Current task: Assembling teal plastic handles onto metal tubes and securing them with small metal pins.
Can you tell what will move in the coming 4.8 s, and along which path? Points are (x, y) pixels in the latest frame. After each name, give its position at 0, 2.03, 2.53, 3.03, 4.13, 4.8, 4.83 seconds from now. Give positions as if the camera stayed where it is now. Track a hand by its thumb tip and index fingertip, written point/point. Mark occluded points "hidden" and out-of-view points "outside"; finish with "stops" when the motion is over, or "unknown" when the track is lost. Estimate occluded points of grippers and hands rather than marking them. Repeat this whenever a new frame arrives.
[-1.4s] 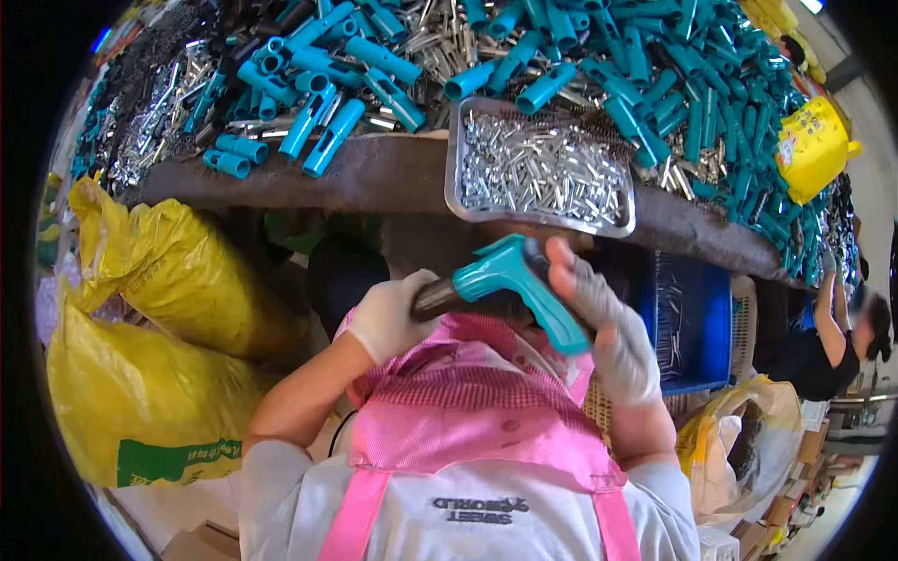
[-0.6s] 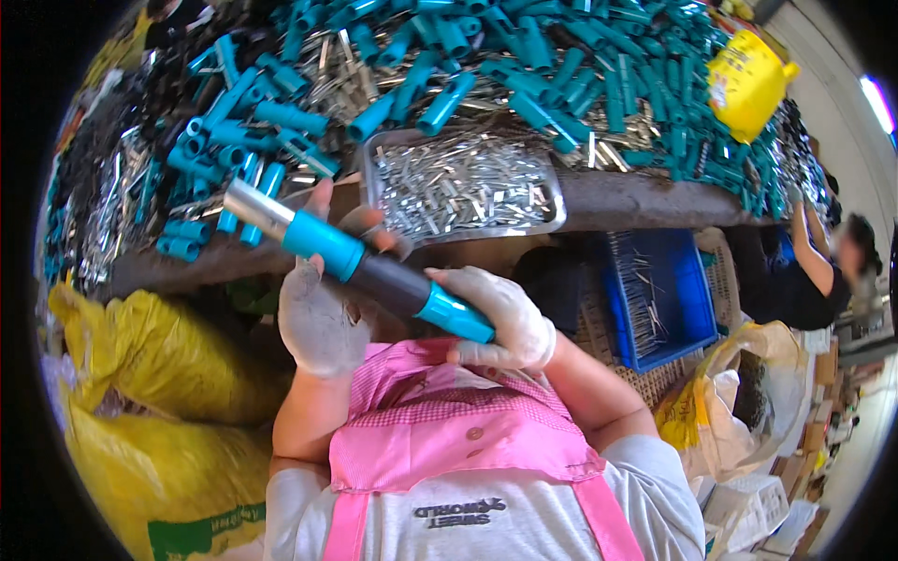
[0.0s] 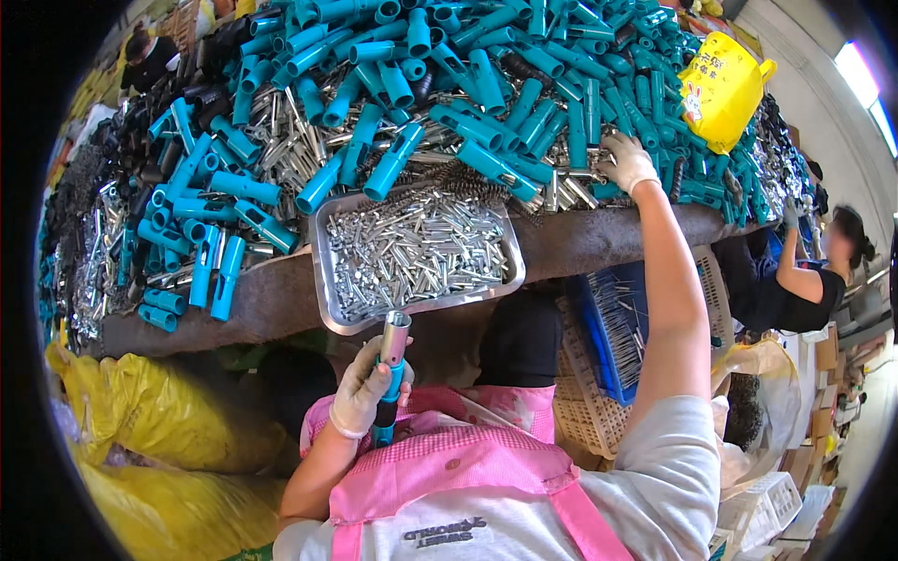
teal and black handle assembly with metal tube: (389, 397) (338, 419) (337, 415) (361, 420) (330, 405) (335, 412) (335, 413)
short metal end insert: hidden (435, 384) (423, 383) hidden (463, 395) (423, 386) (429, 383)
left hand: (385, 367)/(407, 341) (394, 410)/(390, 382) (384, 408)/(381, 381) (393, 425)/(402, 404) (390, 410)/(386, 384) stops
right hand: (602, 163)/(603, 141) (441, 391)/(420, 360) (438, 389)/(410, 368) (446, 407)/(416, 402) (444, 385)/(433, 377) (428, 379)/(418, 362) (429, 376)/(420, 360)

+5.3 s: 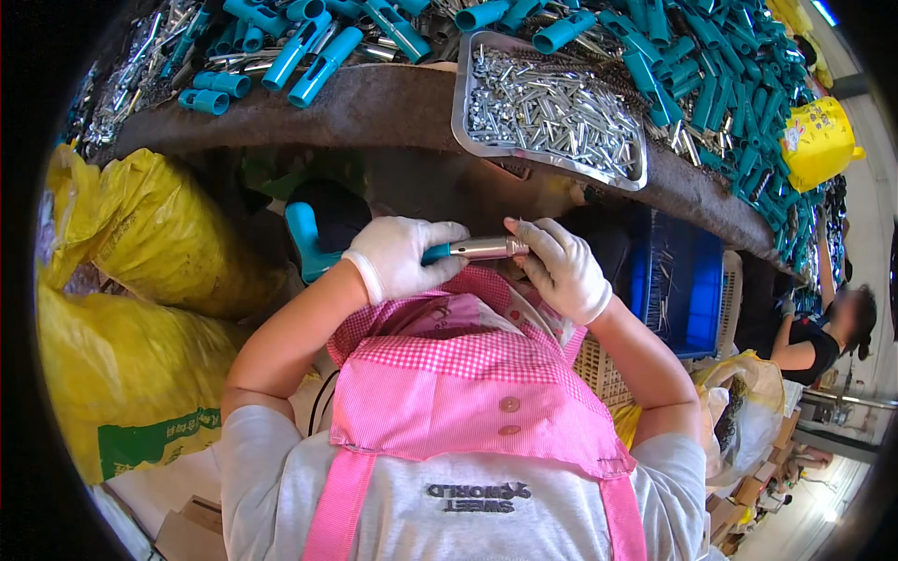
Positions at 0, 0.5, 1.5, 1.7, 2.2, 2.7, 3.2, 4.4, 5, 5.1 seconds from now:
teal and black handle assembly with metal tube: (393, 258) (405, 256) (485, 295) (485, 305) (464, 287) hidden hidden (492, 433) hidden hidden
short metal end insert: (518, 245) (528, 227) hidden hidden hidden hidden hidden hidden hidden hidden
left hand: (460, 264)/(460, 236) (462, 260)/(463, 241) (471, 280)/(466, 277) (466, 305)/(464, 295) (448, 287)/(445, 283) (478, 227)/(472, 237) (459, 237)/(453, 241) (401, 204)/(401, 198) (444, 245)/(446, 242) (455, 246)/(458, 244)
right hand: (520, 253)/(515, 220) (526, 223)/(504, 227) (490, 316)/(498, 285) (490, 317)/(492, 285) (462, 286)/(466, 264) (466, 276)/(475, 270) (456, 275)/(463, 270) (512, 422)/(505, 425) (545, 439)/(543, 433) (587, 398)/(581, 391)

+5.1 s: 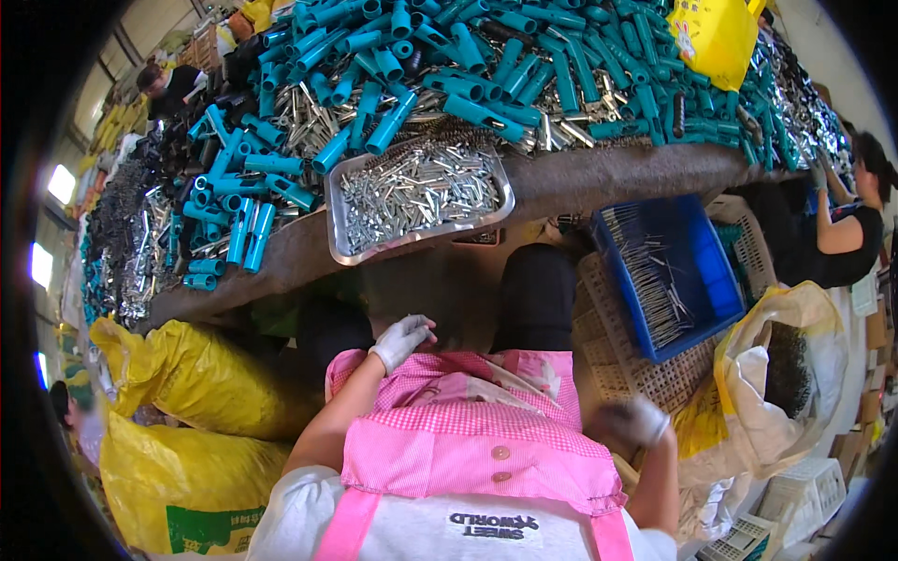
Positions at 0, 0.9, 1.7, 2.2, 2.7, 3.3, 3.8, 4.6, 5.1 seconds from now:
slotted metal tube: hidden hidden (314, 267) (316, 266) (340, 283) (472, 267) (474, 292) (478, 285) (442, 308)
flat metal link bar: hidden hidden hidden (340, 240) (370, 291) (450, 311) (447, 329) (444, 322) (406, 340)
thin metal rod: hidden hidden hidden hidden hidden hidden hidden (620, 237) (507, 276)
left hand: (427, 331)/(432, 328) (351, 265)/(353, 243) (293, 256)/(301, 246) (289, 261)/(297, 250) (315, 272)/(324, 261) (449, 289)/(473, 282) (453, 303)/(462, 292) (456, 297)/(469, 287) (414, 321)/(434, 312)
right hand: (601, 424)/(595, 419) (558, 118)/(563, 102) (340, 113)/(336, 115) (337, 265)/(333, 230) (381, 307)/(382, 296) (486, 257)/(478, 243) (633, 260)/(635, 261) (625, 259)/(623, 250) (538, 273)/(534, 260)

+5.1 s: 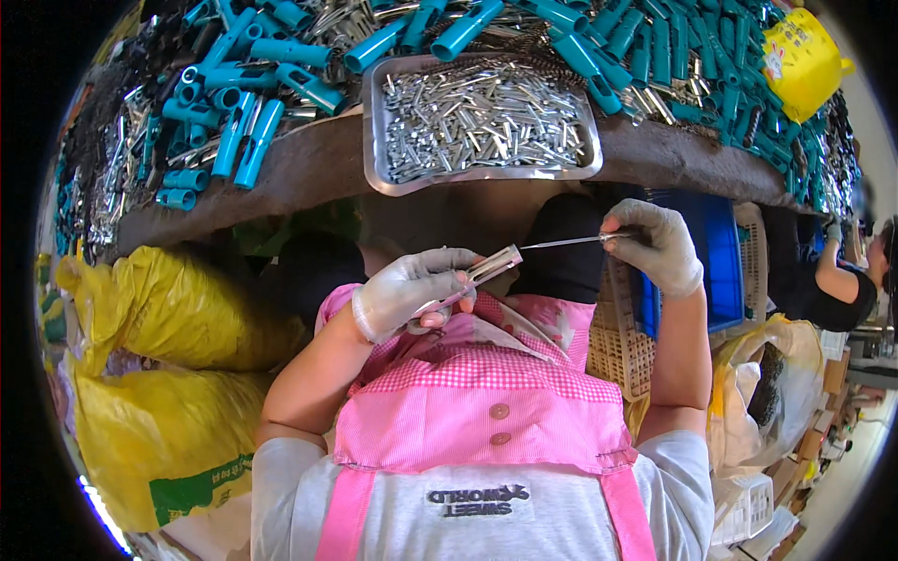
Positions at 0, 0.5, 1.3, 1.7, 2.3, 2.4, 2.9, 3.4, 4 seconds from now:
slotted metal tube: (495, 265) (505, 292) (500, 295) (491, 281) (393, 238) (356, 225) (317, 205) (343, 213) (348, 257)
flat metal link bar: (446, 297) (446, 308) (447, 323) (452, 313) (367, 300) (344, 292) (316, 267) (327, 273) hidden
thin metal rod: (572, 241) (552, 279) hidden hidden hidden hidden hidden hidden hidden
coiled metal spring: hidden hidden hidden hidden hidden hidden hidden (362, 145) (395, 277)
left hand: (463, 279)/(481, 265) (475, 299)/(497, 287) (474, 300)/(497, 291) (465, 291)/(487, 284) (368, 270)/(384, 245) (342, 259)/(357, 235) (305, 237)/(316, 217) (320, 242)/(337, 220) (325, 286)/(343, 258)
right hand: (608, 248)/(606, 233) (548, 289)/(545, 276) (530, 287)/(513, 274) (512, 262)/(494, 262) (402, 182)/(393, 180) (366, 98)/(363, 76) outside (366, 140)/(358, 139) (361, 224)/(361, 228)

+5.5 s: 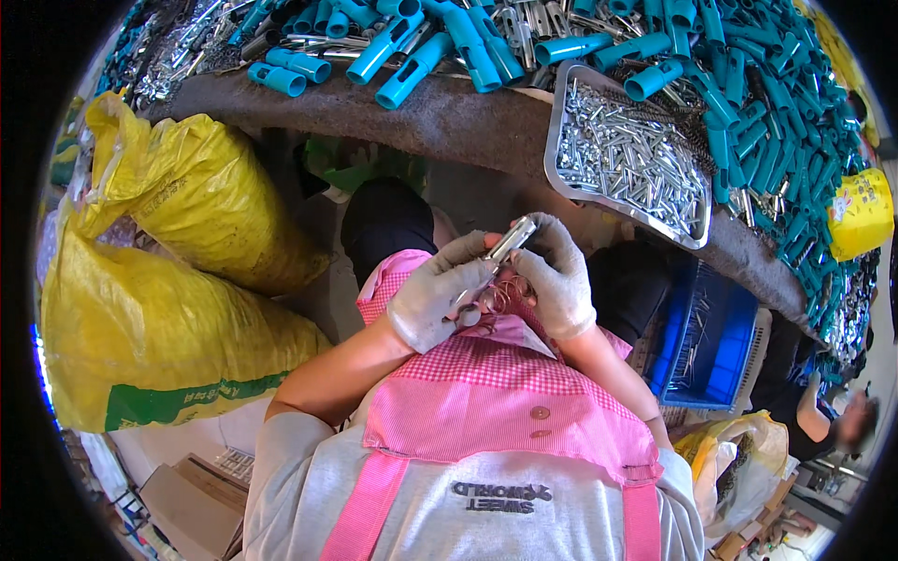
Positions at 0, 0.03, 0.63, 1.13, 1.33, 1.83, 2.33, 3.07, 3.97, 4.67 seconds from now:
slotted metal tube: (511, 240) (511, 240) (515, 255) (520, 259) (517, 256) (515, 256) (519, 259) (520, 257) (532, 280) (537, 304)
coiled metal spring: (498, 295) (498, 295) (503, 293) (500, 304) (493, 306) (491, 303) (493, 307) (498, 305) (578, 274) hidden
left hand: (481, 262)/(500, 244) (482, 262)/(500, 243) (481, 274)/(499, 252) (489, 280)/(507, 256) (486, 278)/(504, 256) (487, 278)/(502, 258) (489, 275)/(505, 257) (491, 279)/(509, 257) (498, 290)/(519, 276) (509, 310)/(510, 295)
right hand: (516, 253)/(517, 225) (516, 253)/(517, 228) (530, 257)/(524, 227) (524, 270)/(519, 249) (523, 266)/(519, 250) (518, 267)/(514, 254) (522, 264)/(516, 252) (522, 265)/(514, 251) (596, 242)/(591, 234) (563, 301)/(563, 290)

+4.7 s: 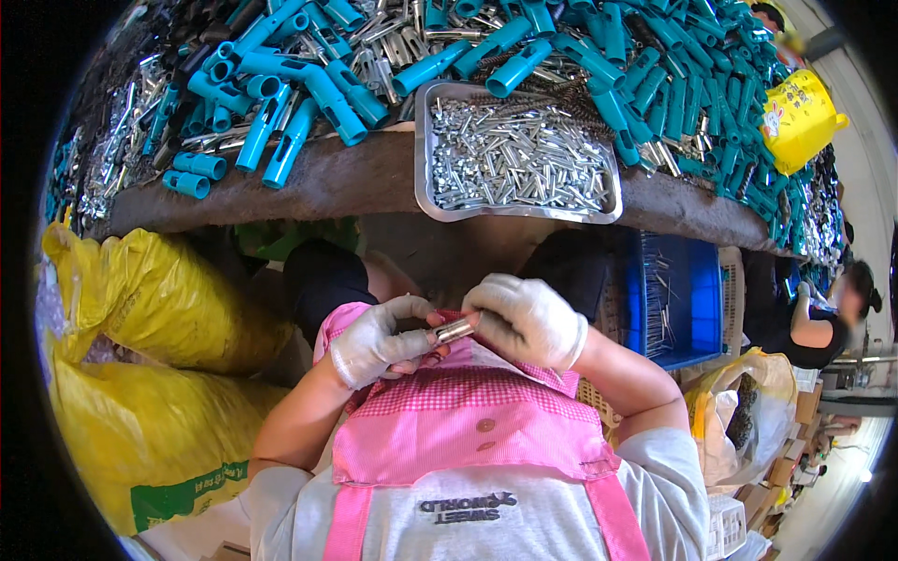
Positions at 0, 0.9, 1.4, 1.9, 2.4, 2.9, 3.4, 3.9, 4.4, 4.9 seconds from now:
slotted metal tube: (455, 330) (481, 272) (471, 306) (479, 318) (488, 330) (450, 268) (460, 255) hidden hidden hidden
flat metal link bar: hidden (443, 312) (425, 331) (408, 350) hidden hidden hidden hidden hidden (394, 341)
coiled metal spring: hidden (507, 249) (499, 293) hidden hidden hidden hidden hidden hidden hidden
teal slotted plastic sleeve: hidden (632, 160) (549, 270) (480, 330) (464, 340) (443, 278) (452, 265) (459, 271) (455, 260) (394, 256)
left hand: (431, 342)/(431, 327) (452, 288)/(463, 274) (443, 317)/(453, 302) (430, 329)/(449, 327) (467, 327)/(477, 319) (419, 280)/(442, 279) (432, 274)/(454, 269) (444, 293)/(449, 272) (440, 328)/(412, 262) (382, 256)/(408, 252)
right hand: (476, 321)/(473, 310) (645, 181)/(647, 145) (580, 279)/(559, 248) (516, 295)/(502, 309) (487, 287)/(472, 299) (537, 178)/(541, 167) (480, 279)/(475, 269) (468, 301)/(473, 294) (454, 272)/(453, 248) (465, 164)/(464, 155)

